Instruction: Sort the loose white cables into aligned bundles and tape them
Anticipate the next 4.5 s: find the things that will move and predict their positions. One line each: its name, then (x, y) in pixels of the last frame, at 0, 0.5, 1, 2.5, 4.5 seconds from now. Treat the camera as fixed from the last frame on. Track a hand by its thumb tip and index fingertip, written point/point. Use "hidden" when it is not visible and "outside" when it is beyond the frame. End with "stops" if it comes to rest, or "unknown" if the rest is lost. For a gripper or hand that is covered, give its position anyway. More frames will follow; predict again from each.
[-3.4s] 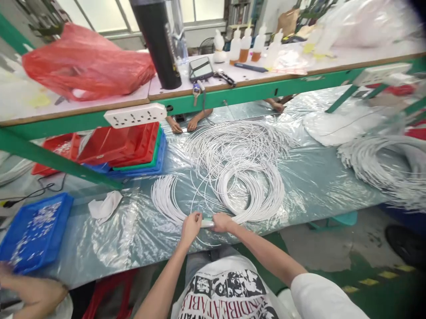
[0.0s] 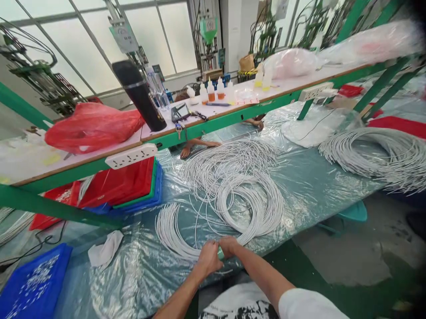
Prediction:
small green tape roll: (220, 253) (217, 258) (221, 271) (218, 237) (198, 258)
left hand: (218, 264)/(219, 250) (217, 269)/(215, 260) (217, 277)/(220, 262) (217, 241)/(218, 238) (208, 275)/(208, 271)

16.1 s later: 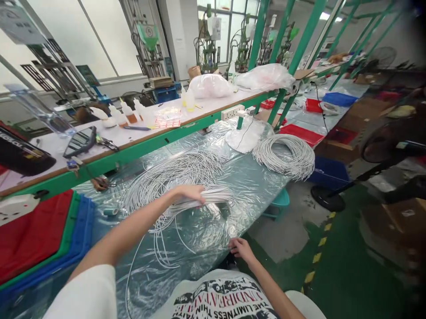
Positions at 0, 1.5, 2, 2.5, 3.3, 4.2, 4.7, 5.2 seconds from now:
coiled bundle of white cables: (208, 198) (237, 178) (257, 147) (249, 185) stops
small bunch of white cables: hidden hidden hidden hidden hidden (178, 211) (159, 265) outside
left hand: (201, 205)/(204, 204) (269, 138)/(263, 140) (274, 148)/(268, 146) (229, 214)/(233, 200) (189, 289)/(192, 292) (185, 221)/(191, 227) unknown

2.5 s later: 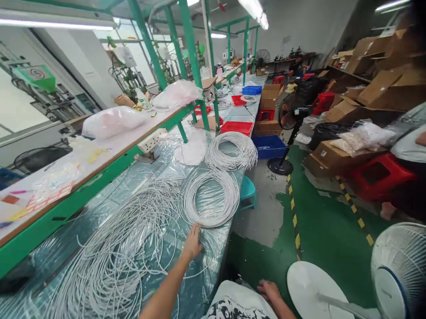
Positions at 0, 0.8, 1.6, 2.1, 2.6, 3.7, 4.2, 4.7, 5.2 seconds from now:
small bunch of white cables: hidden hidden (115, 310) outside outside outside outside (120, 297) (147, 257)
left hand: (199, 248)/(199, 227) outside outside unknown

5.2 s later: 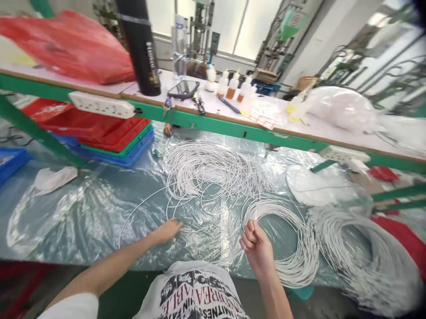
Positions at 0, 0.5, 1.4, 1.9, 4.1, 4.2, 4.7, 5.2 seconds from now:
small bunch of white cables: (254, 222) (240, 229) (234, 219) (226, 218) (249, 246) (237, 247) (237, 247) (193, 223)
left hand: (180, 229)/(182, 230) (231, 236)/(228, 242) (226, 223)/(230, 225) (222, 222)/(231, 198) unknown
right hand: (254, 220)/(253, 234) (253, 214)/(240, 213) (240, 209)/(229, 216) (229, 217)/(217, 226) (273, 201)/(282, 220) (254, 204)/(262, 221) (240, 211)/(244, 225) (191, 224)/(198, 236)

